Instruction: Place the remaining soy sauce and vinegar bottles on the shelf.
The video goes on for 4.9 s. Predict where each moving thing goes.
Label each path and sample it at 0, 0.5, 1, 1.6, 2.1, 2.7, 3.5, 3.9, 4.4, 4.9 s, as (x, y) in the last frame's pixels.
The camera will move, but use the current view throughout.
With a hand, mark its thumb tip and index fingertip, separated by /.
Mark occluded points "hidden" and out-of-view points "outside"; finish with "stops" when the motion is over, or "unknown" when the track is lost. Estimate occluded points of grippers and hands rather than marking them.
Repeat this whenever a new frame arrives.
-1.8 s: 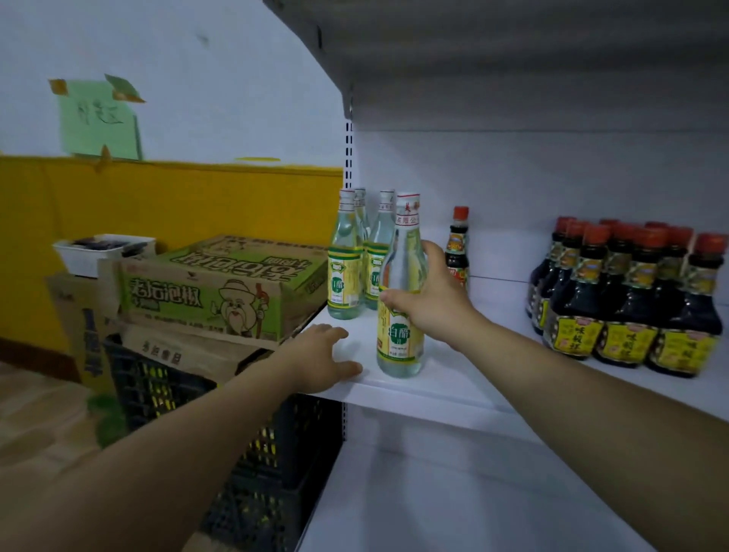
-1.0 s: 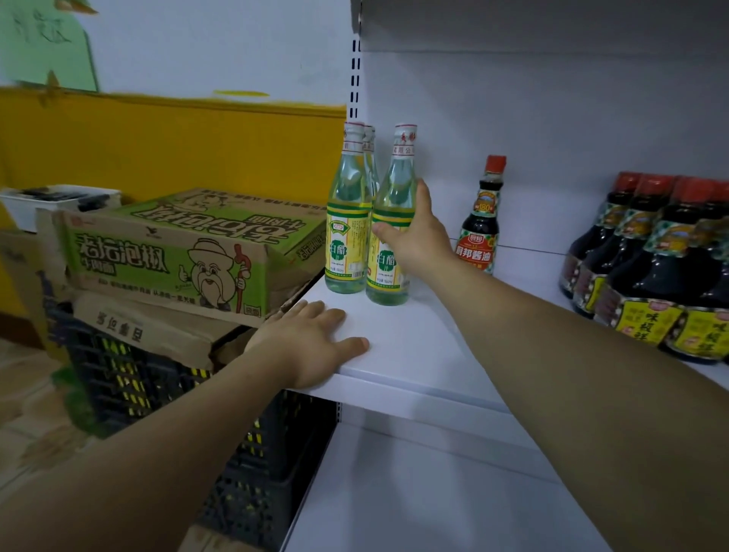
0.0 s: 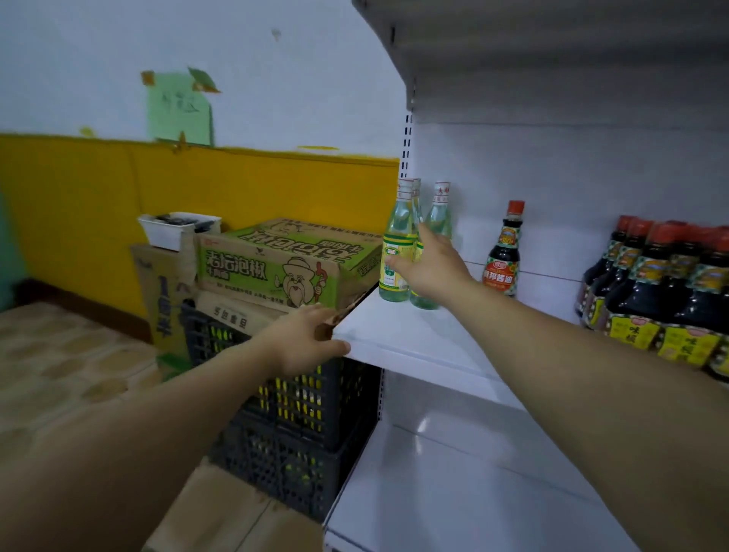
red-capped soy sauce bottle: hidden outside outside outside outside outside (207, 375) (490, 374) (601, 335) (566, 298)
left hand: (355, 341)/(338, 305) outside/(8, 496) outside outside outside outside outside/(133, 390) (474, 520)/(454, 371) (535, 397)/(523, 328) (505, 358)/(485, 332)
right hand: (385, 254)/(419, 219) (76, 439)/(142, 362) outside outside outside outside (150, 290)/(225, 234) (453, 360)/(479, 289) (575, 337)/(607, 283) (546, 304)/(574, 263)

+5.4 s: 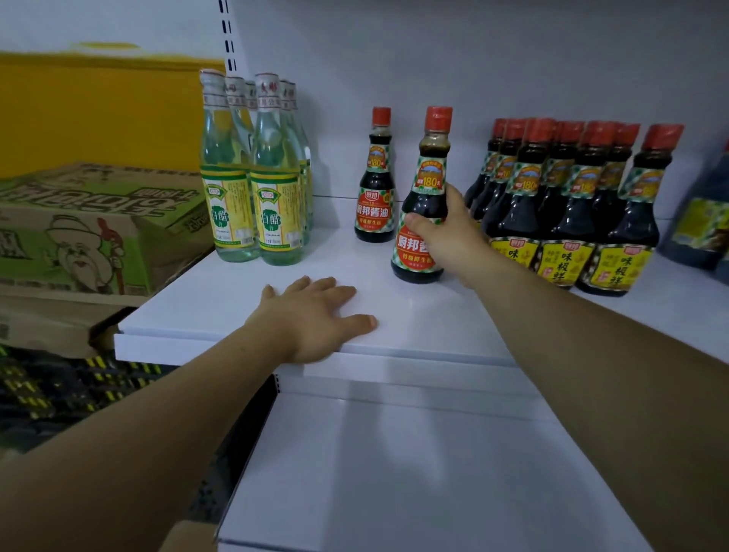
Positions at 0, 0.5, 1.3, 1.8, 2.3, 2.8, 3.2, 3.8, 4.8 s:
red-capped soy sauce bottle: (425, 200) (373, 193) (374, 188) (370, 189) (370, 187) stops
left hand: (373, 313)/(355, 281) (375, 316)/(357, 283) (374, 316)/(358, 281) (374, 316)/(358, 281) (373, 315)/(357, 279) (339, 322)/(322, 268) outside/(76, 396) unknown
right hand: (407, 213)/(429, 182) (354, 208)/(377, 180) (358, 200)/(380, 180) (354, 202)/(378, 179) (354, 200)/(391, 174) (359, 229)/(382, 207) outside/(136, 205) unknown

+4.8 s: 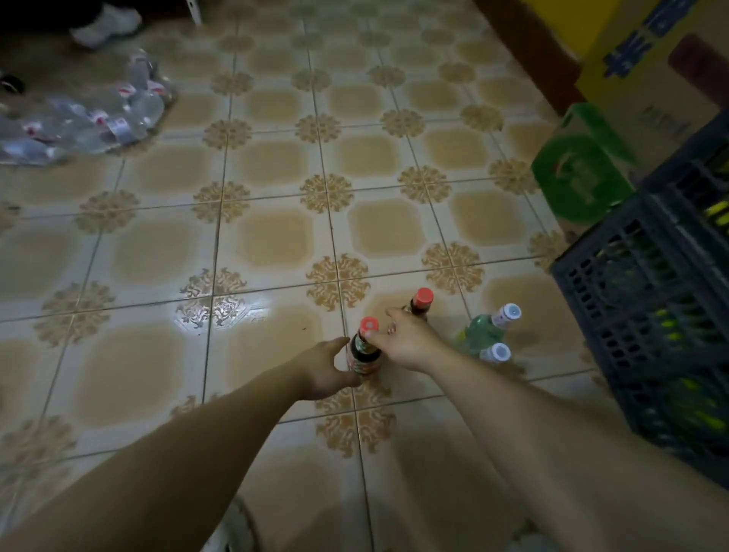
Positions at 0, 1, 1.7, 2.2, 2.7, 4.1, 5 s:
left hand: (363, 376)/(344, 331) (417, 525)/(357, 277) unknown

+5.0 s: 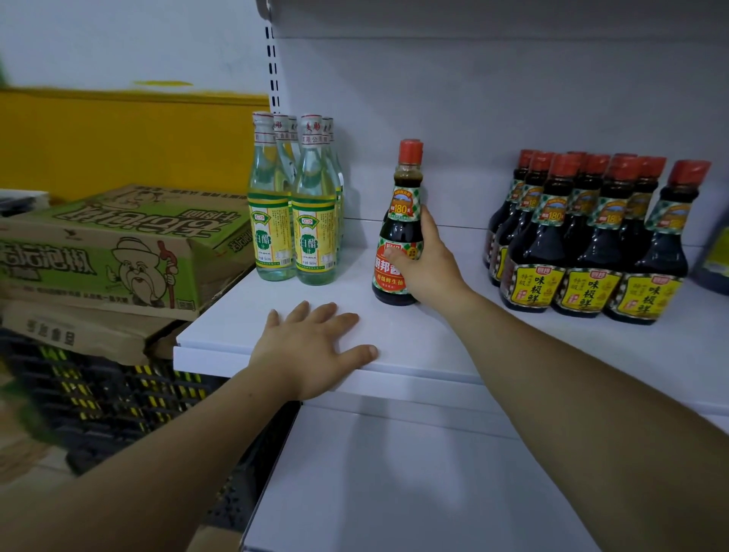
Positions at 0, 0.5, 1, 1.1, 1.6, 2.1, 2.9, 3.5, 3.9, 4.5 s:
left hand: (371, 344)/(358, 309) (347, 340)/(332, 297) outside/(44, 442) outside outside outside outside unknown
right hand: (387, 250)/(416, 203) (369, 258)/(418, 203) (61, 392)/(170, 276) outside/(86, 313) outside outside outside outside unknown

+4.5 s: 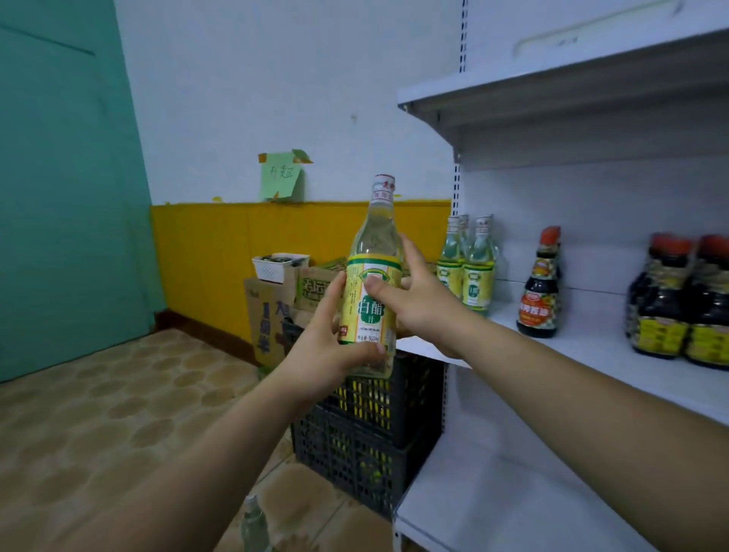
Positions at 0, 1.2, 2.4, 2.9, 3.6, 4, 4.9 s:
clear glass vinegar bottle, yellow label: (372, 281) (464, 281) (446, 271) stops
left hand: (383, 350)/(350, 266) (440, 337)/(427, 319) (441, 339)/(428, 320) (436, 333)/(423, 312) (329, 381)/(313, 345) (231, 464)/(215, 425) outside
right hand: (362, 278)/(396, 227) (453, 291)/(477, 260) (434, 283)/(464, 255) (433, 288)/(467, 260) (341, 324)/(367, 298) (231, 390)/(248, 357) (194, 523)/(207, 504)

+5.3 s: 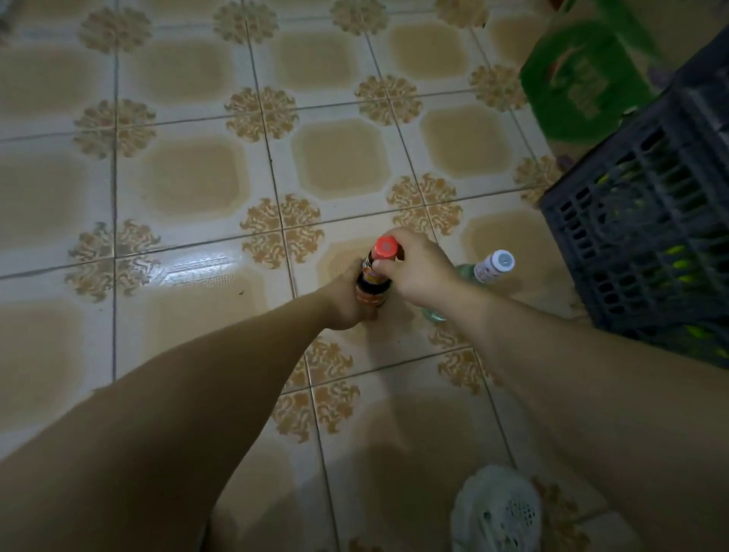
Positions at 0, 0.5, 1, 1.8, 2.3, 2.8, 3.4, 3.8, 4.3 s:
red-capped light soy sauce bottle: (375, 275) (486, 239) hidden hidden hidden hidden hidden hidden hidden
left hand: (375, 314)/(363, 255) (436, 420)/(408, 153) unknown

